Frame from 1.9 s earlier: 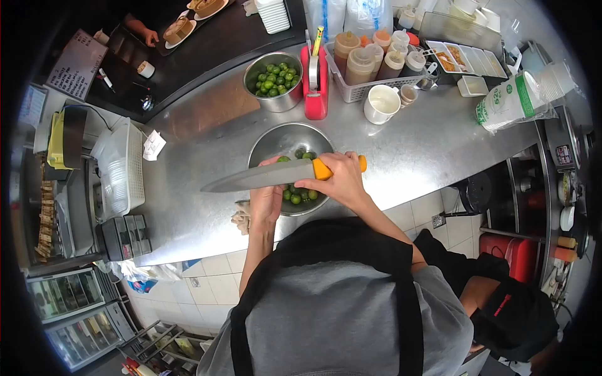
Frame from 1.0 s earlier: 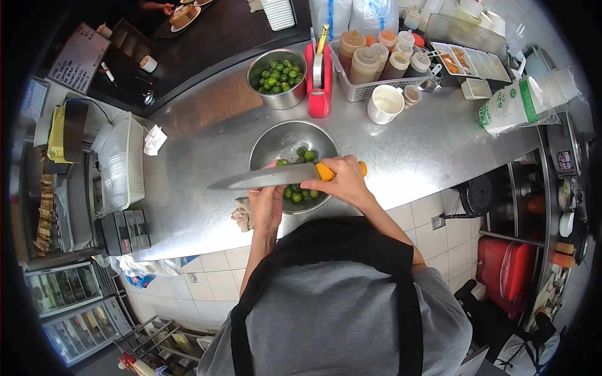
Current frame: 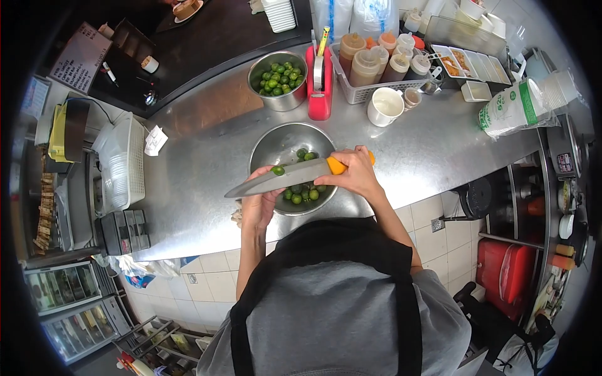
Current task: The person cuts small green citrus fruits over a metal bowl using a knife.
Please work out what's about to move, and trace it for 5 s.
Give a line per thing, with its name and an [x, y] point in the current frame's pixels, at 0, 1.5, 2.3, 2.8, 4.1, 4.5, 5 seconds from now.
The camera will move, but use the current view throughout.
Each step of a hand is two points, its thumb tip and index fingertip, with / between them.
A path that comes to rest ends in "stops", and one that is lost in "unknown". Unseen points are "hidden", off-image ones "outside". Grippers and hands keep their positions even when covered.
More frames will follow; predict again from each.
large knife with orange handle: [300, 172] [288, 155] [283, 183] [283, 184] [282, 189] [278, 185] [278, 167]
small green citrus fruit: hidden hidden [275, 169] [283, 172] [284, 177] [281, 176] [277, 176]
left hand: [265, 176]/[272, 167] [289, 186]/[291, 173] [266, 175]/[271, 167] [275, 180]/[275, 169] [280, 187]/[277, 176] [282, 190]/[271, 178] [280, 184]/[271, 175]
right hand: [315, 187]/[337, 172] [310, 174]/[327, 177] [298, 198]/[320, 180] [294, 200]/[318, 179] [295, 201]/[319, 186] [291, 198]/[314, 195] [296, 183]/[310, 198]

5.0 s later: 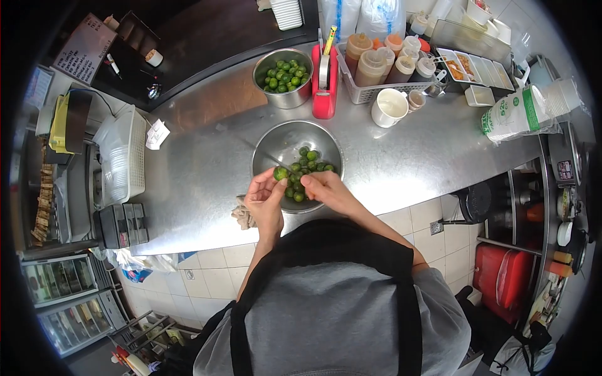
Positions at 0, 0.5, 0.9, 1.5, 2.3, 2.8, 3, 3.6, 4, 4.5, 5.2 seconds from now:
large knife with orange handle: [282, 164] [283, 195] [283, 195] [284, 195] [292, 187] [296, 186] [301, 183] [298, 187] [294, 173] [309, 146] [309, 169]
small green citrus fruit: [280, 173] [286, 176] [284, 171] [284, 171] [285, 175] [289, 175] [286, 178] [293, 181] [289, 149] hidden hidden
left hand: [283, 181]/[274, 172] [279, 183]/[277, 173] [280, 177]/[278, 163] [282, 177]/[282, 165] [278, 180]/[281, 172] [278, 179]/[282, 175] [274, 181]/[278, 179] [281, 183]/[286, 176] [284, 153]/[283, 146] [292, 142]/[296, 134] [289, 163]/[295, 154]
right hand: [300, 180]/[313, 196] [296, 209]/[318, 185] [299, 206]/[323, 192] [297, 209]/[320, 188] [306, 200]/[327, 179] [311, 196]/[333, 176] [316, 194]/[337, 175] [313, 198]/[334, 177] [317, 186]/[336, 190] [333, 166]/[343, 188] [318, 181]/[338, 182]

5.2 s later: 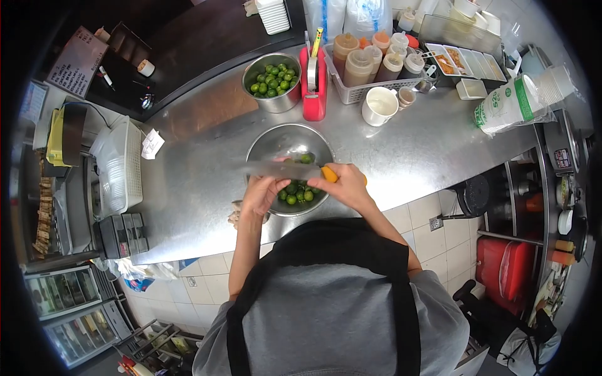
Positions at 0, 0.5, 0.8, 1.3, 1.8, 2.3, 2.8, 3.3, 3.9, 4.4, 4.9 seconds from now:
large knife with orange handle: [300, 172] [282, 193] [290, 183] [287, 182] [296, 157] [310, 145] [286, 180] [283, 174] [282, 187] [289, 184] [279, 195]
small green citrus fruit: [288, 162] [288, 172] [285, 170] [273, 114] hidden hidden hidden hidden hidden hidden hidden
small green citrus fruit: hidden hidden hidden hidden hidden [293, 155] [286, 167] [285, 170] [284, 173] [278, 173] [292, 177]
left hand: [280, 167]/[286, 158] [277, 178]/[285, 169] [272, 178]/[277, 169] [269, 129]/[264, 114] [299, 157]/[299, 149] [287, 160]/[291, 152] [275, 173]/[282, 164] [283, 181]/[277, 168] [275, 181]/[276, 170] [271, 181]/[271, 172] [281, 182]/[282, 174]
right hand: [308, 183]/[330, 183] [294, 205]/[319, 184] [303, 195]/[328, 180] [304, 193]/[323, 183] [320, 172]/[329, 184] [325, 164]/[332, 177] [299, 192]/[321, 177] [295, 187]/[316, 193] [294, 200]/[318, 187] [299, 198]/[322, 180] [291, 207]/[313, 184]

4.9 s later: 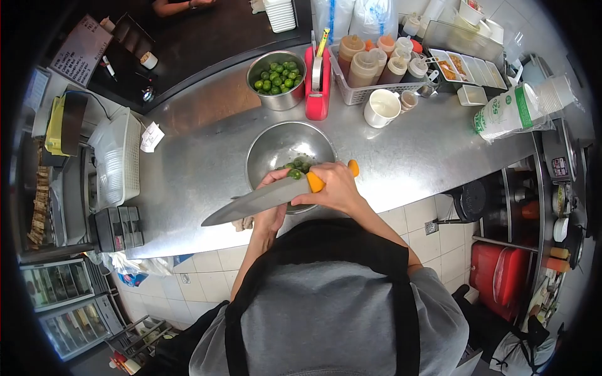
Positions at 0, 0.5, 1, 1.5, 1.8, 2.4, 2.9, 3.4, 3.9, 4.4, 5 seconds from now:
large knife with orange handle: [281, 192] [300, 169] [302, 142] [306, 139] [291, 178] [286, 182] [282, 165] [282, 163] [283, 189] [291, 184] [292, 161]
small green citrus fruit: hidden hidden hidden [298, 153] [289, 164] [291, 168] [285, 172] [286, 174] [287, 174] [288, 175] hidden
left hand: [283, 179]/[285, 171] [287, 190]/[284, 182] [286, 141]/[288, 133] [296, 162]/[296, 150] [280, 172]/[288, 158] [282, 178]/[284, 166] [285, 181]/[278, 172] [285, 182]/[280, 173] [279, 181]/[277, 174] [277, 182]/[279, 174] [273, 156]/[270, 143]
right hand: [293, 204]/[315, 182] [314, 181]/[330, 194] [326, 163]/[337, 187] [328, 161]/[334, 181] [304, 189]/[328, 183] [299, 194]/[322, 181] [301, 179]/[313, 201] [302, 178]/[318, 191] [296, 201]/[320, 186] [303, 195]/[327, 182] [315, 176]/[329, 188]

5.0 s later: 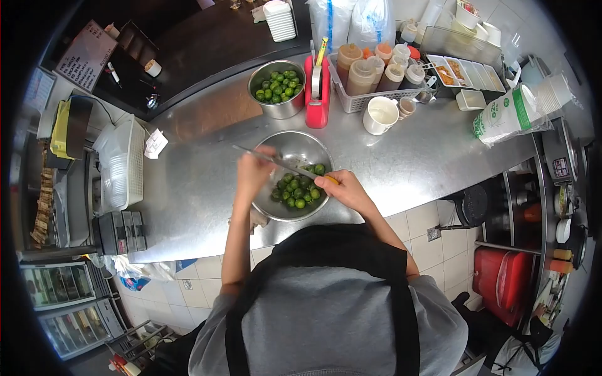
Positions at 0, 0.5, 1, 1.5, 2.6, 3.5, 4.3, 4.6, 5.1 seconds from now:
large knife with orange handle: [292, 168] [305, 152] [298, 149] [290, 159] [284, 190] [280, 169] [290, 189] [293, 189] [295, 188]
small green citrus fruit: hidden hidden hidden [293, 174] [289, 176] [284, 180] [282, 178] [288, 179] [287, 184]
left hand: [274, 163]/[271, 150] [282, 160]/[285, 152] [299, 176]/[297, 164] [288, 181]/[290, 168] [277, 184]/[283, 174] [281, 185]/[278, 177] [272, 186]/[273, 177] [277, 187]/[279, 178] [273, 188]/[279, 180]
right hand: [314, 182]/[328, 194] [323, 169]/[333, 196] [323, 165]/[334, 191] [312, 175]/[327, 189] [298, 201]/[320, 186] [299, 184]/[316, 194] [301, 202]/[324, 186] [304, 202]/[326, 184] [306, 200]/[329, 182]

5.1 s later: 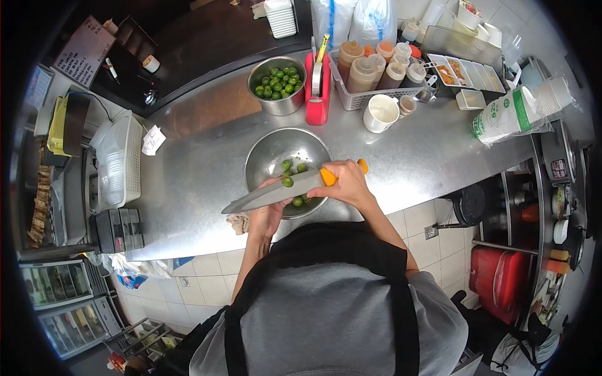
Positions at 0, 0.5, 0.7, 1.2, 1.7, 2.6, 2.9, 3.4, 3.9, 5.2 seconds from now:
large knife with orange handle: [295, 185] [290, 168] [292, 163] [291, 155] [301, 151] [287, 182] [284, 180] [283, 160] [286, 184] [295, 182]
small green citrus fruit: [287, 181] [267, 142] hidden hidden hidden hidden hidden hidden hidden hidden
small green citrus fruit: hidden hidden hidden hidden [292, 164] [288, 170] [285, 170] [284, 171] [287, 174] [276, 179]
left hand: [273, 186]/[280, 177] [264, 151]/[259, 138] [269, 117]/[250, 90] [292, 169]/[292, 163] [291, 171]/[292, 159] [281, 178]/[283, 166] [283, 180]/[279, 169] [283, 178]/[280, 169] [280, 181]/[280, 173] [261, 183]/[270, 176]
right hand: [307, 198]/[330, 180] [311, 181]/[326, 191] [314, 178]/[327, 187] [316, 173]/[329, 193] [320, 169]/[331, 185] [299, 195]/[322, 183] [293, 195]/[319, 188] [303, 176]/[316, 195] [299, 197]/[320, 189] [309, 193]/[329, 185]

